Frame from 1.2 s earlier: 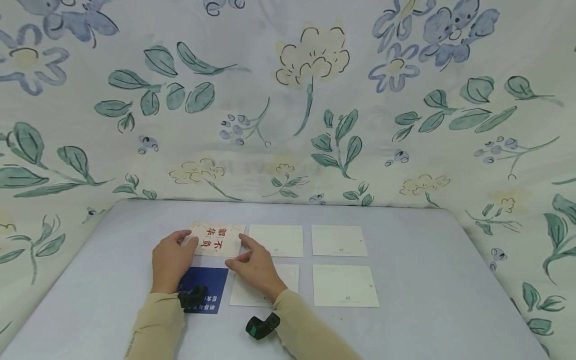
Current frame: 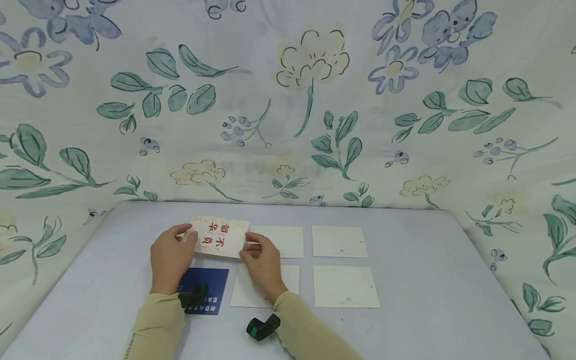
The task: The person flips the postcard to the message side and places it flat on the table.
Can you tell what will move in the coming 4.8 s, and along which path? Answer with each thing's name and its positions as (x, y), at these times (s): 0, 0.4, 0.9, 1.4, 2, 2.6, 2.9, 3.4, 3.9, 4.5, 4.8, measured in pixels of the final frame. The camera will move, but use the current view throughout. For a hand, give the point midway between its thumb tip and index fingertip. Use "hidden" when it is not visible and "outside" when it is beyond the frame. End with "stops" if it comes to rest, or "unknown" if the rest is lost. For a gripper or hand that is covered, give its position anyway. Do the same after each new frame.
cream postcard with red characters: (219, 237) (220, 236) (222, 235) (223, 232) (223, 230) (225, 227) (226, 226) (226, 225) stops
left hand: (179, 227) (180, 225) (180, 223) (180, 221) (181, 221) (182, 219) (182, 217) (182, 218) (180, 217) (175, 216) (174, 214)
right hand: (230, 240) (232, 240) (234, 239) (235, 239) (237, 238) (240, 239) (241, 239) (241, 236) stops

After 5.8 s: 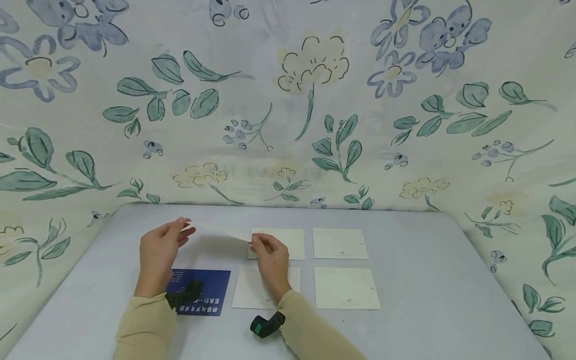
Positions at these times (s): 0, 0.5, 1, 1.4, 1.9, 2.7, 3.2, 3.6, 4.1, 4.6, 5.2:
cream postcard with red characters: (219, 230) (217, 230) (217, 229) (218, 229) (218, 230) (216, 231) (215, 236) (216, 241) stops
left hand: (172, 217) (169, 217) (168, 219) (171, 221) (169, 224) (168, 229) (168, 235) (170, 241) stops
right hand: (240, 236) (238, 236) (237, 235) (234, 237) (231, 238) (229, 244) (227, 244) (226, 246) (225, 248) (226, 248) (220, 250)

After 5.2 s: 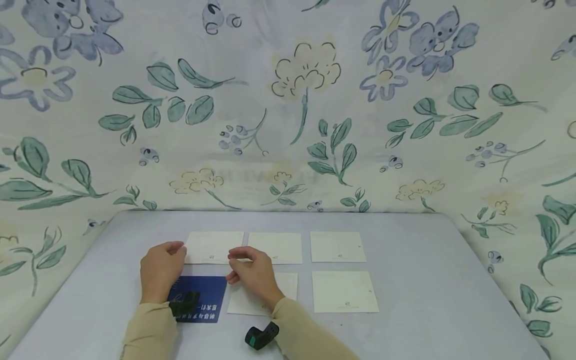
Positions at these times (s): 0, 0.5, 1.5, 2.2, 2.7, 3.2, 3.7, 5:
navy blue postcard with white back: (192, 299) (192, 299) (190, 298) (189, 298) (187, 298) (181, 296) (183, 288) (185, 284)
left hand: (168, 245) (177, 240) (158, 276) (152, 297) (153, 300) (148, 296) (143, 296) (137, 294)
right hand: (216, 255) (204, 262) (209, 292) (205, 305) (197, 309) (197, 306) (200, 299) (206, 297)

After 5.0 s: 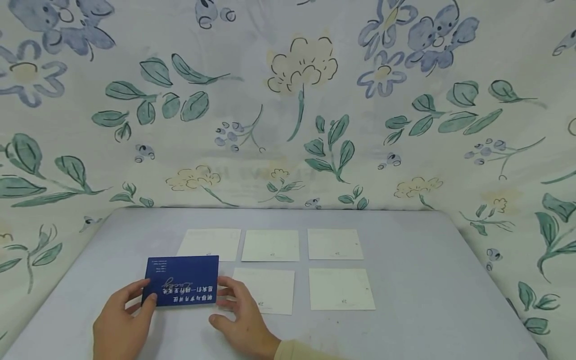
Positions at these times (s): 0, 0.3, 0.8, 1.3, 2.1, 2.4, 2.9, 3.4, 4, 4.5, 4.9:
left hand: (134, 291) (134, 288) (133, 284) (131, 281) (130, 284) (128, 283) (119, 280) (119, 282) (124, 284) (126, 294) (129, 294)

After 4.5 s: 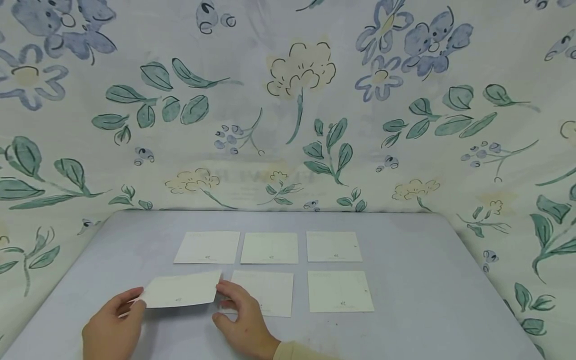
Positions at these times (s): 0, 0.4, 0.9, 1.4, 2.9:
left hand: (125, 295) (128, 296) (132, 304) (132, 302) (140, 306)

